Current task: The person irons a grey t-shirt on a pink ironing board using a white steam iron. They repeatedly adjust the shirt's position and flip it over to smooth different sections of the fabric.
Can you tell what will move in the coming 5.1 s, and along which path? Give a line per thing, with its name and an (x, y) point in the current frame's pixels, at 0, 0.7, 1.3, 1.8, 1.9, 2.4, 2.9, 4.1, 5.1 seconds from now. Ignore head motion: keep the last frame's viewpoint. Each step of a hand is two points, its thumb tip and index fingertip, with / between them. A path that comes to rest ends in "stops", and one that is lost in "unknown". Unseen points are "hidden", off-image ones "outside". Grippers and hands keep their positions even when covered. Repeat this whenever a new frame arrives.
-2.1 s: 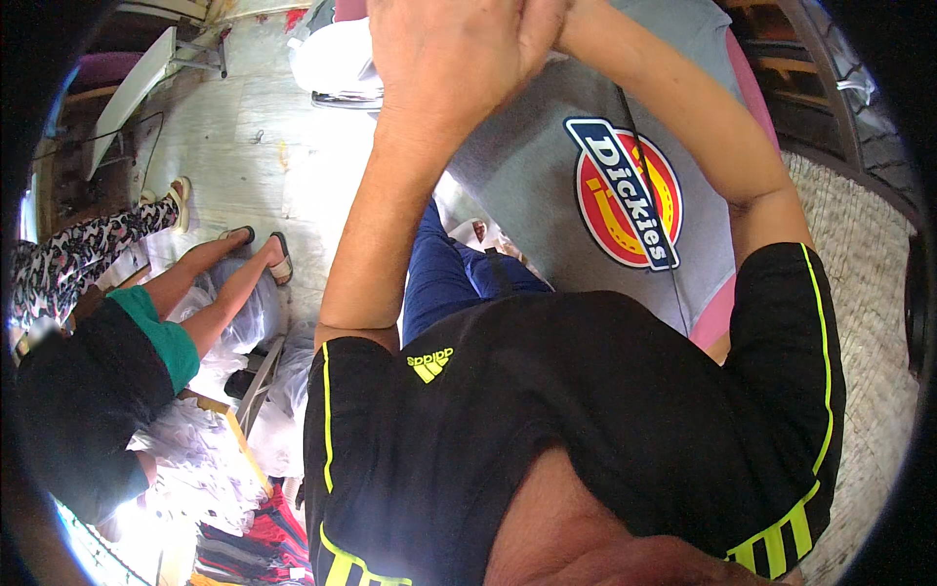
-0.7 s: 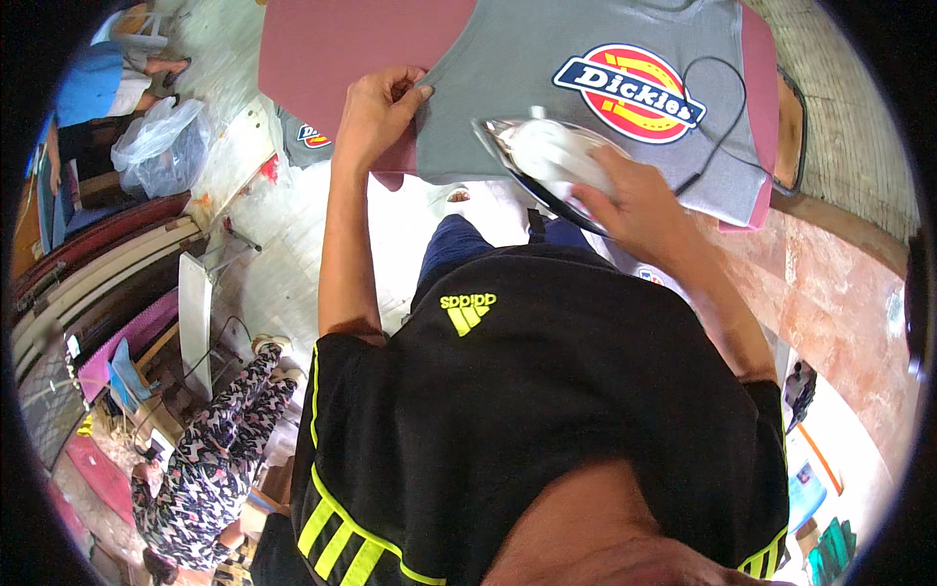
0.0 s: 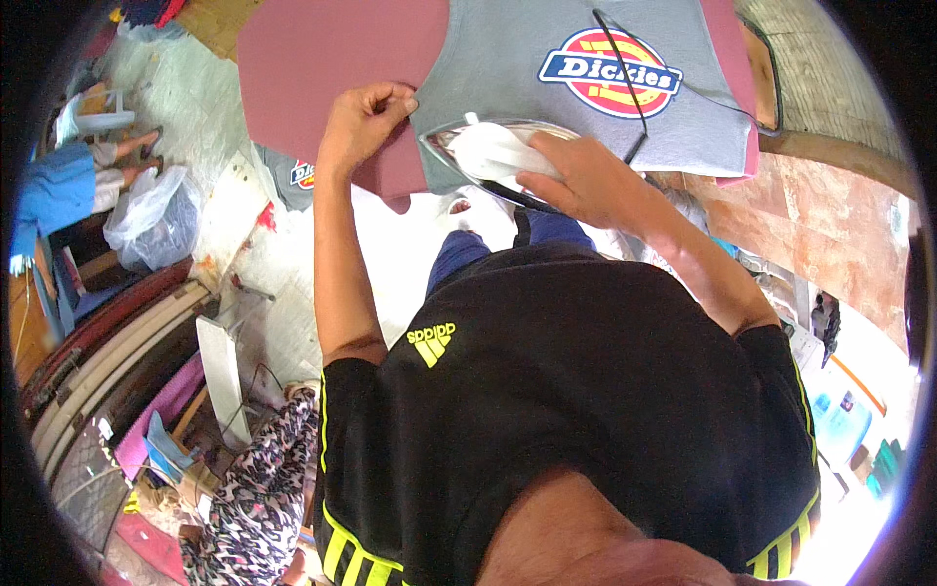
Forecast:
white steam iron: (505, 164) (511, 117) outside outside outside (731, 4) outside outside outside
grey sleeveless Dickies t-shirt: (593, 66) (612, 48) (599, 52) (579, 57) stops
left hand: (414, 103)/(412, 100) (403, 106)/(400, 111) outside outside outside outside (668, 144)/(669, 93) (668, 143)/(677, 98) (680, 72)/(670, 29)
right hand: (517, 177)/(521, 144) (505, 102)/(508, 108) outside outside outside outside outside outside outside

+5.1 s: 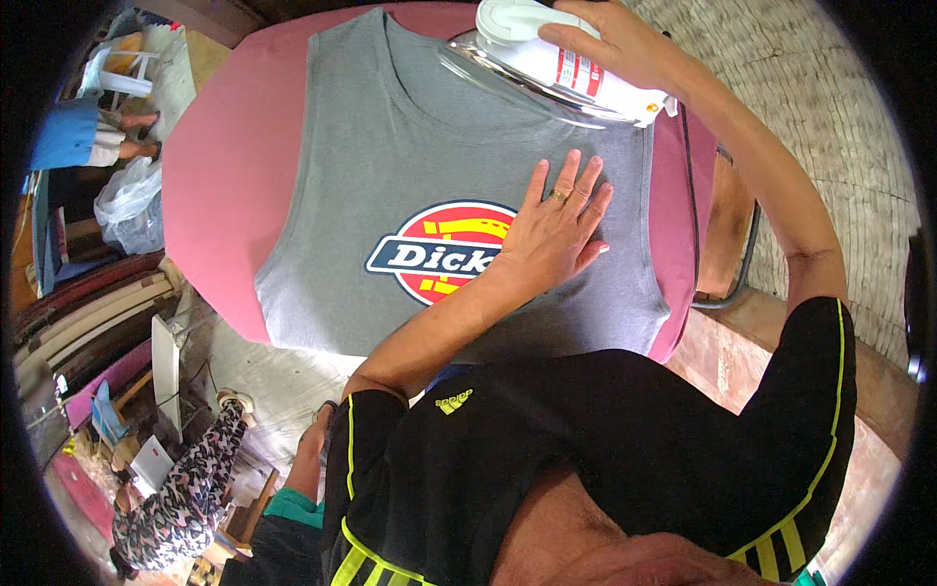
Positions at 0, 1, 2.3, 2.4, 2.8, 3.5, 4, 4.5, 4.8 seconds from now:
white steam iron: (559, 66) (687, 205) (622, 181) (621, 157) (617, 142) (518, 79) (507, 82) stops
left hand: (602, 246)/(607, 189) (572, 72)/(572, 49) (596, 36)/(591, 37) (594, 34)/(588, 36) (478, 58)/(469, 41) outside outside outside outside
right hand: (550, 37)/(551, 27) (700, 174)/(702, 161) (635, 168)/(651, 145) (627, 148)/(640, 120) (631, 131)/(640, 108) (498, 44)/(490, 31) (460, 44)/(451, 32) (466, 61)/(460, 40) (476, 62)/(474, 41)

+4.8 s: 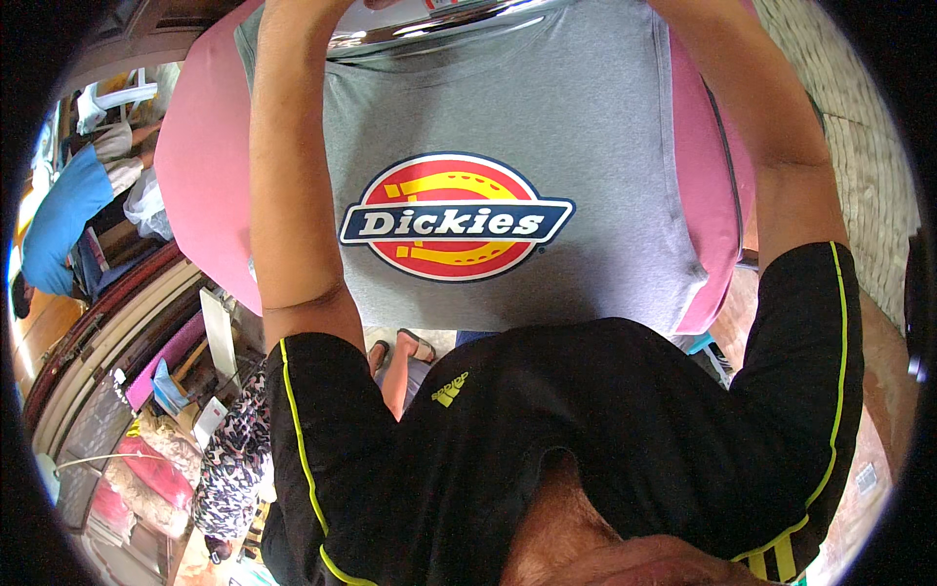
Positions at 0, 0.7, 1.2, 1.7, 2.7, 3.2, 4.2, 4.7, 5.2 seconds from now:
white steam iron: (442, 12) (430, 20) (454, 14) outside outside (355, 37) outside (684, 88) (650, 97)
right hand: outside outside (390, 1)/outside outside outside (282, 8)/outside outside (692, 62)/(708, 44) (664, 43)/(687, 35)

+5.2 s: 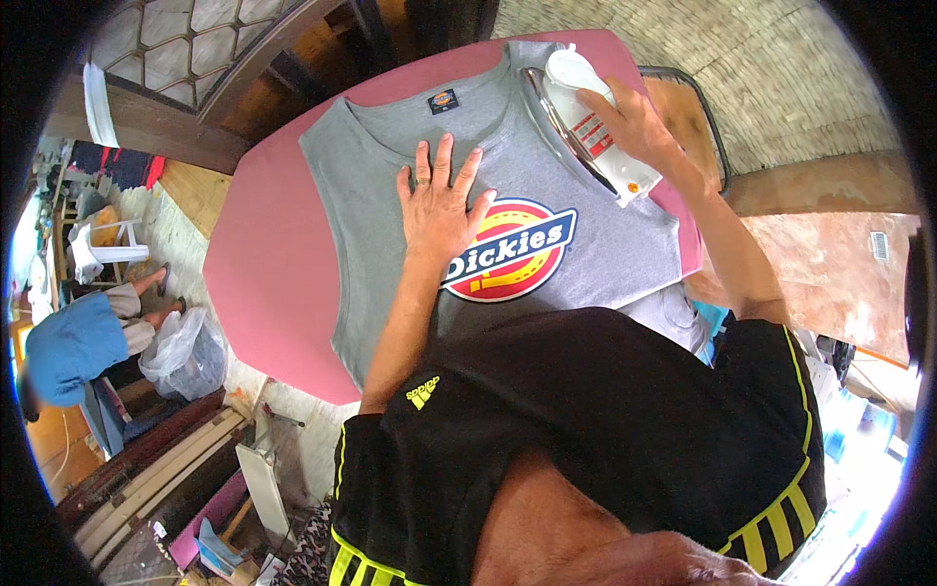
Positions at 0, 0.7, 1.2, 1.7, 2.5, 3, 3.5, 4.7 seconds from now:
white steam iron: (586, 127) (578, 99) (545, 79) (568, 116) (515, 152) (407, 181) (363, 196) (631, 112)
left hand: (489, 194)/(479, 152) (492, 155)/(476, 119) (459, 88)/(447, 80) (450, 154)/(427, 130) (377, 166)/(346, 146) (340, 294)/(306, 289) (340, 338)/(342, 356) (546, 222)/(513, 187)
right hand: (580, 91)/(588, 81) (574, 54)/(583, 72) (533, 32)/(546, 44) (563, 89)/(560, 85) (502, 133)/(488, 116) (361, 173)/(366, 154) (328, 196)/(329, 176) (626, 91)/(617, 77)

